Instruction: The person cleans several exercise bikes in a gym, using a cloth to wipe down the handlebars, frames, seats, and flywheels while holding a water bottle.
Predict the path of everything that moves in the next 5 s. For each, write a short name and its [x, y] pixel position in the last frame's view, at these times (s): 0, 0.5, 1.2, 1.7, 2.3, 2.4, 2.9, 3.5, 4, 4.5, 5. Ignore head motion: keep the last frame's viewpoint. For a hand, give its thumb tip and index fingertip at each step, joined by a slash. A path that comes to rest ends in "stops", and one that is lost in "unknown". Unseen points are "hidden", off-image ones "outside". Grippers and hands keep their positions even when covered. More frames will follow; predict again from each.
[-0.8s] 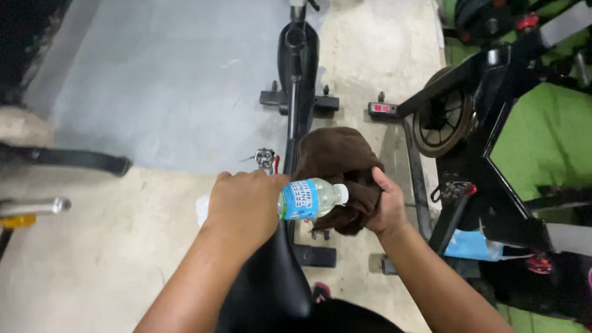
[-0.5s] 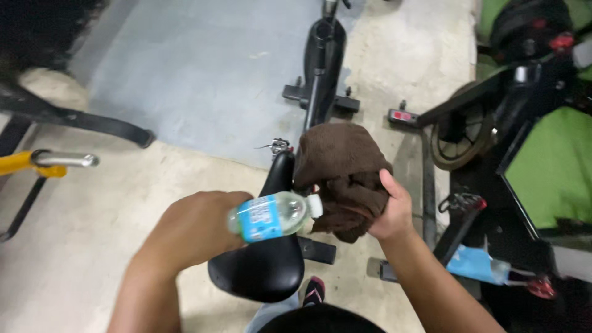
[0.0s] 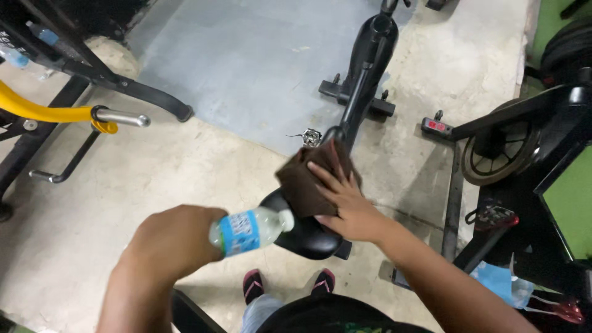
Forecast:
clear plastic bottle with blue label: [231, 235] [236, 184] [236, 183] [241, 180] [241, 181] [245, 181] [263, 153] [282, 156] [274, 142] [295, 130] [311, 124]
brown cloth: [316, 179] [328, 200] [337, 188] [363, 174] [331, 210] [328, 206] [342, 152] [337, 162] [321, 150] [303, 137] [352, 190]
left hand: [219, 251]/[222, 238] [248, 204]/[230, 163] [248, 201]/[238, 166] [248, 202]/[248, 165] [249, 201]/[249, 169] [252, 203]/[250, 169] [281, 169]/[265, 146] [313, 170]/[271, 150] [306, 160]/[260, 140] [319, 155]/[277, 128] [329, 154]/[294, 124]
right hand: [326, 212]/[326, 175] [321, 226]/[313, 203] [305, 217]/[297, 193] [351, 160]/[354, 139] [331, 218]/[351, 176] [329, 199]/[368, 157] [363, 131]/[346, 132] [334, 175]/[325, 165] [313, 188]/[306, 160] [307, 155]/[301, 150] [357, 217]/[349, 210]

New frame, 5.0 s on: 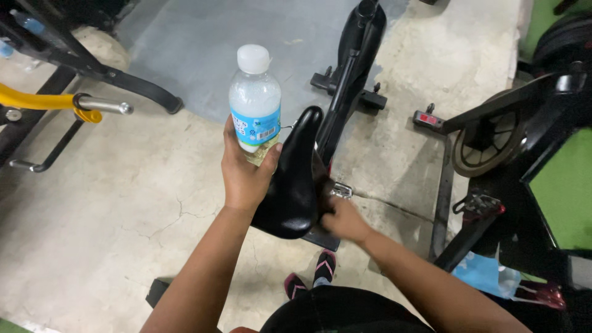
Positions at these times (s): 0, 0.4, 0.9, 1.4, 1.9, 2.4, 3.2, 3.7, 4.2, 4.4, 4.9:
clear plastic bottle with blue label: [256, 113] [258, 112] [232, 121] [256, 72] [296, 55] [307, 57] [280, 69] [368, 196] [378, 206] [379, 194] [325, 122]
brown cloth: [323, 190] [323, 195] [322, 202] [332, 162] [311, 203] [325, 164] [342, 155] [337, 144] [348, 159] [349, 148] [350, 109]
left hand: [277, 146]/[236, 112] [278, 149]/[236, 113] [258, 156]/[212, 122] [285, 108]/[235, 77] [318, 84]/[279, 63] [327, 91]/[291, 65] [320, 91]/[280, 76] [387, 203]/[382, 191] [388, 207]/[379, 208] [393, 202]/[367, 195] [375, 121]/[349, 118]
right hand: [326, 218]/[319, 211] [280, 238]/[278, 232] [326, 203]/[332, 195] [336, 156]/[336, 143] [304, 169]/[295, 164] [318, 166]/[309, 156] [346, 146]/[339, 140] [342, 121]/[328, 128] [360, 145]/[345, 155] [362, 134]/[346, 145] [354, 99]/[343, 92]

